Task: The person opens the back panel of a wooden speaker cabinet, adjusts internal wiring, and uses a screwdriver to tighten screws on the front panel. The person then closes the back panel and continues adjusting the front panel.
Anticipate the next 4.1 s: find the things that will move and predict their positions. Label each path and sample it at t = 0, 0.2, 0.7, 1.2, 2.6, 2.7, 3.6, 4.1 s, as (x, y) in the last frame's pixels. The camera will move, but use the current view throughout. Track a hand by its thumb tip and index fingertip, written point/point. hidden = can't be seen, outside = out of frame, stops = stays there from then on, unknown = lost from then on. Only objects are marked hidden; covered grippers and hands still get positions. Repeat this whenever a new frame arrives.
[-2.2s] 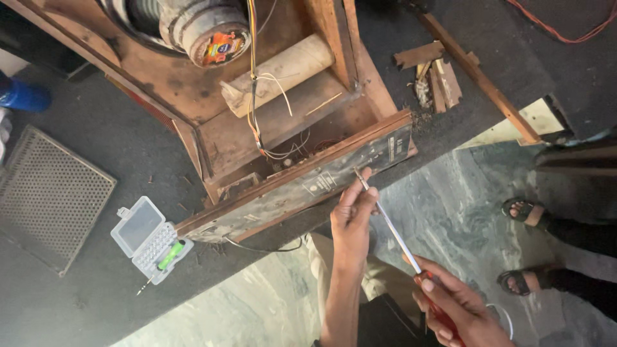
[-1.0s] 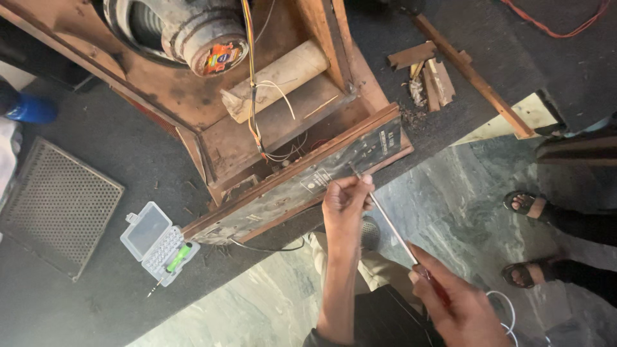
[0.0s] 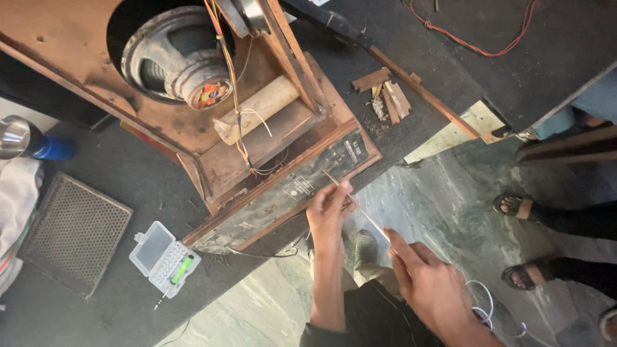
long red-handled screwdriver: (380, 231) (383, 244) (386, 242) (389, 236) (380, 234) (381, 234) (388, 246) (383, 246)
left hand: (342, 189)/(343, 185) (342, 187)/(342, 187) (346, 184)/(345, 186) (346, 184)/(346, 186) (345, 189)/(347, 184) (349, 187)/(347, 184) (322, 146)/(307, 140) (348, 147)/(314, 161)
right hand: (393, 260)/(390, 233) (389, 263)/(389, 237) (396, 263)/(397, 235) (400, 255)/(403, 244) (401, 266)/(407, 260) (395, 268)/(401, 257) (402, 250)/(393, 259) (397, 253)/(389, 260)

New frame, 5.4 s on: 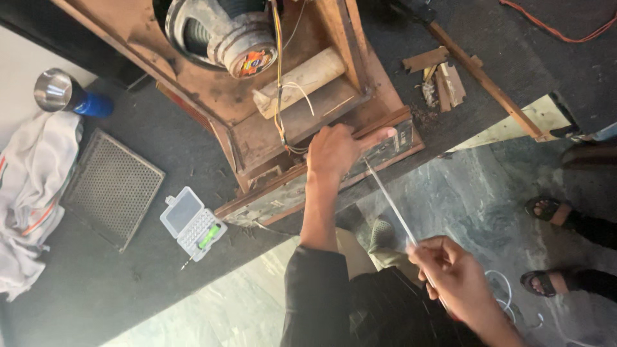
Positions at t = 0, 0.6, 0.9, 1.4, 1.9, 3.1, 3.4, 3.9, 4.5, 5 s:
long red-handled screwdriver: (409, 235) (410, 241) (411, 240) (412, 240) (416, 221) (407, 215) (405, 238) (410, 230) (406, 229) (405, 232)
left hand: (393, 136)/(350, 151) (395, 140)/(351, 153) (398, 141)/(354, 153) (396, 144)/(352, 153) (400, 140)/(356, 154) (399, 141)/(355, 153) (401, 139)/(355, 149) (400, 138)/(354, 147) (400, 138)/(356, 146) (432, 255)/(416, 242)
right hand: (413, 253)/(415, 252) (413, 248)/(405, 251) (414, 243)/(404, 247) (413, 242)/(415, 244) (420, 232)/(426, 230) (404, 221)/(408, 226) (396, 216)/(385, 220) (398, 209)/(387, 213) (398, 206)/(380, 207) (396, 200)/(379, 201)

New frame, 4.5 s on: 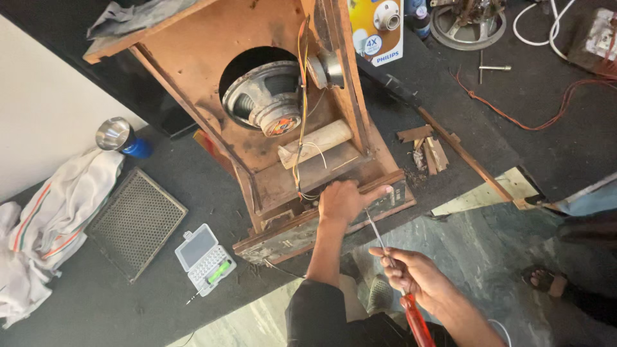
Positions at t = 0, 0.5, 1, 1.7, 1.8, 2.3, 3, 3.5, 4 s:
long red-handled screwdriver: (396, 274) (396, 277) (403, 274) (399, 272) (398, 273) (397, 272) (401, 272) (420, 269) (420, 268)
left hand: (391, 190)/(355, 196) (420, 300)/(405, 289) (408, 288)/(415, 283) (430, 309)/(400, 301) (422, 300)/(404, 301) (424, 307)/(413, 296) (414, 287)/(421, 284) (411, 269)/(412, 265) (412, 251)/(413, 256)
right hand: (390, 251)/(374, 252) (388, 246)/(373, 247) (399, 249)/(388, 260) (387, 250)/(388, 261) (386, 249)/(389, 261) (390, 250)/(383, 260) (430, 294)/(414, 286) (430, 301)/(440, 290) (427, 294)/(441, 282)

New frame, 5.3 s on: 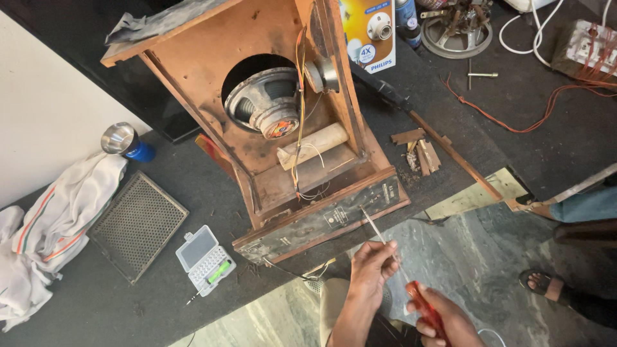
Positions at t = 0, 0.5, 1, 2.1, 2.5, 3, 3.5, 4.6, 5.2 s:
right hand: (421, 289)/(411, 294) (418, 293)/(407, 298) (425, 283)/(406, 294) (417, 284)/(408, 294) (413, 290)/(410, 290) (410, 286)/(404, 297) (412, 287)/(406, 293) (414, 287)/(408, 290) (405, 287)/(401, 293)

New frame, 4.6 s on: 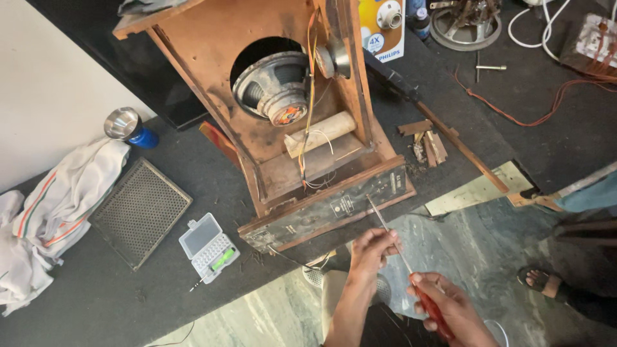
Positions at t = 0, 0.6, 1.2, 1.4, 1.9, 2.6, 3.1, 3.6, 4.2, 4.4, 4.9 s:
long red-handled screwdriver: (409, 269) (407, 268) (402, 267) (402, 268) (402, 264) (403, 265) (408, 264) (425, 263) (416, 268) (418, 267) (412, 256)
left hand: (394, 234)/(392, 236) (393, 232)/(390, 235) (392, 234)/(387, 235) (388, 235)/(388, 234) (388, 232)/(386, 233) (384, 229)/(382, 229) (375, 221)/(376, 218) (362, 202)/(363, 201) (356, 203)/(358, 204) (354, 204)/(356, 204) (399, 212)/(396, 212)
right hand: (420, 279)/(414, 282) (411, 279)/(407, 284) (404, 279)/(408, 285) (410, 273)/(399, 286) (402, 279)/(407, 283) (401, 278)/(408, 279) (408, 280)/(411, 286) (418, 280)/(421, 285) (414, 283)/(417, 284) (414, 282)/(415, 277) (412, 278)/(409, 266)

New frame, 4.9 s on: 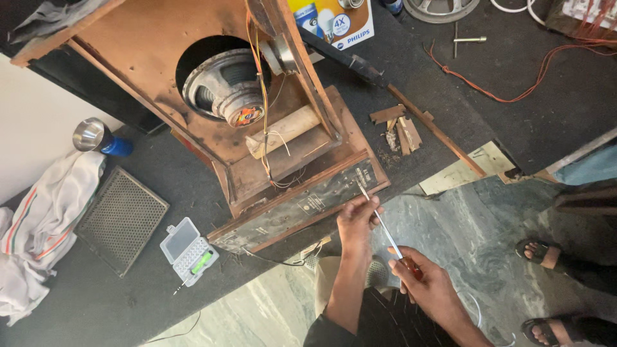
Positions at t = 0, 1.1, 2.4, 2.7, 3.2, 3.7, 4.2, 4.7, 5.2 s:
long red-handled screwdriver: (392, 244) (390, 245) (393, 254) (394, 253) (388, 243) (386, 248) (393, 240) (383, 244) (371, 254)
left hand: (376, 199)/(374, 199) (371, 200)/(367, 203) (362, 195)/(360, 203) (338, 175)/(334, 161) (335, 175)/(334, 166) (334, 176)/(330, 160) (332, 177)/(330, 166) (331, 175)/(327, 164) (328, 171)/(323, 160)
right hand: (392, 266)/(390, 253) (392, 267)/(386, 255) (403, 259)/(384, 256) (401, 255)/(385, 255) (389, 257)/(395, 241) (398, 252)/(380, 244) (395, 261)/(396, 231) (397, 267)/(389, 252) (382, 280)/(375, 261)

